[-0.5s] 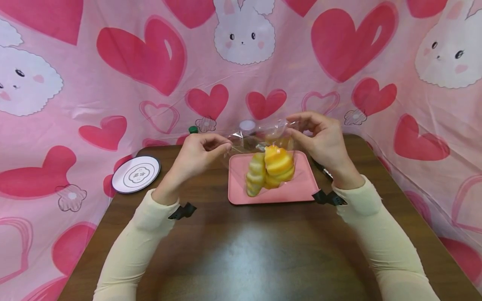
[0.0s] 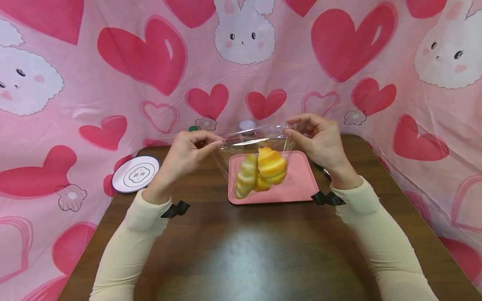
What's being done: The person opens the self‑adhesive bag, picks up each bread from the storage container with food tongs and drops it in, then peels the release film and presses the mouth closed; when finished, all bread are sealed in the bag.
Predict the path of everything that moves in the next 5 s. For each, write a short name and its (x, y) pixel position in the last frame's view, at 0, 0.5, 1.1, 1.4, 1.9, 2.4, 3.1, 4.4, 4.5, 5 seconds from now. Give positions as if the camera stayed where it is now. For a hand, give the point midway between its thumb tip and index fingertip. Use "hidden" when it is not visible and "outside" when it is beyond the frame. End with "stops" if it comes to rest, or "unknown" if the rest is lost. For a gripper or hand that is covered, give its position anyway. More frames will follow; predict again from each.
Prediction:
clear plastic bag of bread: (257, 163) (255, 164) (243, 164) (242, 166) (243, 165) (241, 165) (236, 163) stops
left hand: (223, 144) (226, 142) (226, 139) (224, 140) (221, 138) (221, 137) (214, 135) (205, 137) stops
right hand: (289, 127) (287, 130) (275, 146) (273, 148) (275, 146) (274, 147) (276, 144) (273, 139) (271, 140) (267, 146)

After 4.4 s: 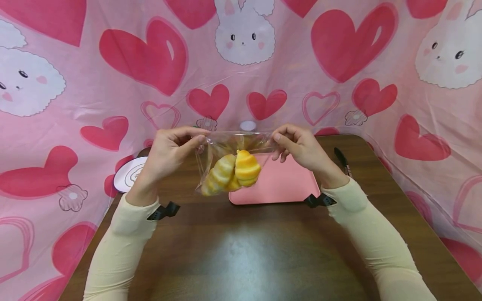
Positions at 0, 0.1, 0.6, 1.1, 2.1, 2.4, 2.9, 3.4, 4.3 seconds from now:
clear plastic bag of bread: (233, 162) (232, 161) (234, 163) (233, 164) (208, 178) (197, 182) (196, 190) stops
left hand: (205, 137) (206, 136) (206, 136) (203, 137) (173, 156) (163, 162) (163, 165) (172, 155) (182, 160)
right hand: (273, 139) (271, 140) (267, 146) (267, 147) (241, 161) (230, 166) (224, 168) (230, 160) (250, 157)

